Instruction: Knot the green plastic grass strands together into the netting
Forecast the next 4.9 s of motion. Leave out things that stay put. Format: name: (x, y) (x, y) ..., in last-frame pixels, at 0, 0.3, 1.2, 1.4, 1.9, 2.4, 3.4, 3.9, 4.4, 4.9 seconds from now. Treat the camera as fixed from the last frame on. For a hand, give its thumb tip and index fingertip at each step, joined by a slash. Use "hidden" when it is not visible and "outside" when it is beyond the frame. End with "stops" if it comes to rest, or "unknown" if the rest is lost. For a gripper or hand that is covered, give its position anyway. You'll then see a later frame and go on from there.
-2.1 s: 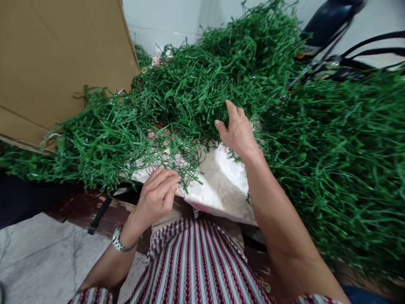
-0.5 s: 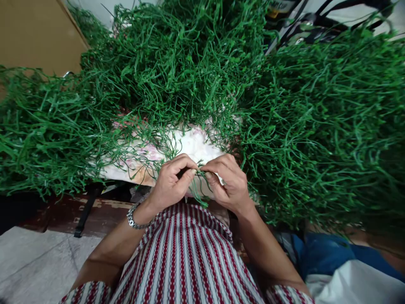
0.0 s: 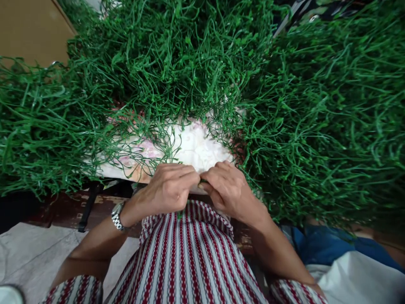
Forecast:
small bunch of green plastic grass strands: (197, 183) (179, 185) (197, 170) (199, 173) (172, 181) (193, 165) (173, 157) (175, 153) (190, 168) (197, 222)
left hand: (188, 180)/(193, 189) (173, 194)/(181, 205) (194, 172)/(198, 168) (193, 174)/(197, 176) (172, 180)/(168, 192) (192, 157)/(192, 157) (181, 130)/(176, 134) (183, 152)/(179, 134) (182, 170)/(182, 176) (186, 215)/(177, 219)
right hand: (201, 183)/(202, 183) (232, 202)/(228, 208) (198, 174)/(198, 170) (197, 177)/(199, 176) (229, 205)/(235, 216) (194, 165)/(193, 153) (212, 153)/(209, 157) (187, 164)/(186, 158) (198, 173)/(193, 174) (199, 211)/(202, 216)

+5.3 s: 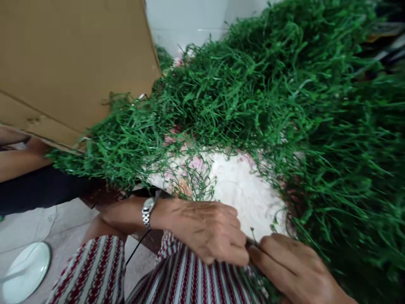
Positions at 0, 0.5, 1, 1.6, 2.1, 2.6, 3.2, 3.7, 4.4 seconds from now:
small bunch of green plastic grass strands: (254, 266) (265, 219) (249, 257) (236, 207) (226, 185) (232, 194) (227, 187) (230, 189) (230, 195)
left hand: (231, 252)/(221, 253) (240, 209)/(248, 212) (247, 253)/(231, 250) (220, 192)/(253, 200) (238, 160)/(236, 166) (242, 170)/(240, 176) (240, 165)/(232, 171) (240, 160)/(235, 165) (244, 166)/(231, 171)

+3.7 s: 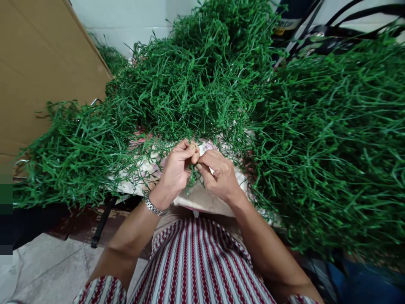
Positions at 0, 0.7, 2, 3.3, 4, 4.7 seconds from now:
small bunch of green plastic grass strands: (193, 174) (193, 179) (200, 168) (201, 160) (197, 164) (201, 161)
left hand: (197, 146)/(193, 152) (200, 150)/(191, 158) (203, 142)/(200, 147) (208, 127)/(205, 130) (199, 121)/(194, 130) (200, 119)/(197, 129)
right hand: (198, 163)/(194, 166) (197, 170)/(197, 176) (200, 164)/(200, 161) (203, 148)/(209, 155) (208, 160)/(210, 167) (220, 154)/(218, 146)

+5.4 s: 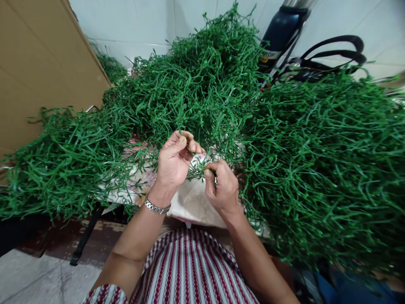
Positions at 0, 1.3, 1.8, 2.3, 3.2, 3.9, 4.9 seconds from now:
small bunch of green plastic grass strands: (197, 169) (185, 172) (194, 172) (191, 180) (195, 186) (187, 200) (189, 196)
left hand: (188, 136)/(190, 139) (184, 158)/(188, 161) (172, 149)/(176, 146) (188, 170)/(187, 169) (189, 176)/(197, 178) (198, 181)/(193, 183) (193, 172)/(190, 173)
right hand: (208, 170)/(205, 172) (190, 175)/(189, 178) (201, 166)/(201, 171) (197, 174)/(194, 170) (199, 177)/(199, 178) (204, 178)/(201, 183) (191, 183)/(190, 183)

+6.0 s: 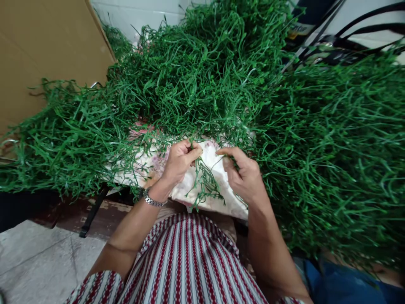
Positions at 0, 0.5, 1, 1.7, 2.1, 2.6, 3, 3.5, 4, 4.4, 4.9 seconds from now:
small bunch of green plastic grass strands: (202, 179) (204, 181) (208, 176) (196, 177) (198, 179) (196, 184) (198, 180) (204, 171) (201, 171) (205, 172) (211, 167)
left hand: (203, 151)/(200, 153) (204, 153)/(200, 154) (202, 143)/(196, 145) (202, 144)/(198, 148) (204, 149)/(200, 150) (200, 147)/(193, 151) (203, 143)/(197, 146) (212, 135)/(203, 138) (206, 131)/(201, 136) (212, 137)/(210, 128) (214, 156)/(210, 157)
right hand: (223, 159)/(217, 158) (203, 166)/(201, 170) (219, 165)/(216, 169) (199, 170)/(200, 172) (196, 170)/(199, 171) (195, 173)/(194, 177) (201, 169)/(203, 178) (210, 163)/(210, 169) (200, 158)/(201, 165) (209, 157)/(209, 161) (215, 153)/(215, 156)

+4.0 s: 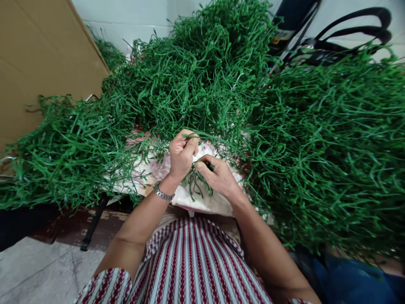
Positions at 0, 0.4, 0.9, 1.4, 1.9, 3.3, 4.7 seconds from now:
small bunch of green plastic grass strands: (198, 175) (203, 175) (208, 170) (204, 177) (204, 177) (203, 180) (204, 182)
left hand: (200, 136)/(196, 140) (207, 141)/(204, 132) (210, 159)/(206, 161) (206, 168)/(202, 168) (204, 169)/(201, 168) (203, 165)/(195, 171) (202, 159)/(193, 168)
right hand: (197, 162)/(198, 168) (206, 160)/(206, 165) (211, 156)/(211, 159) (207, 169)/(207, 168) (206, 169)/(205, 168) (197, 171)/(200, 171) (198, 177)/(198, 178)

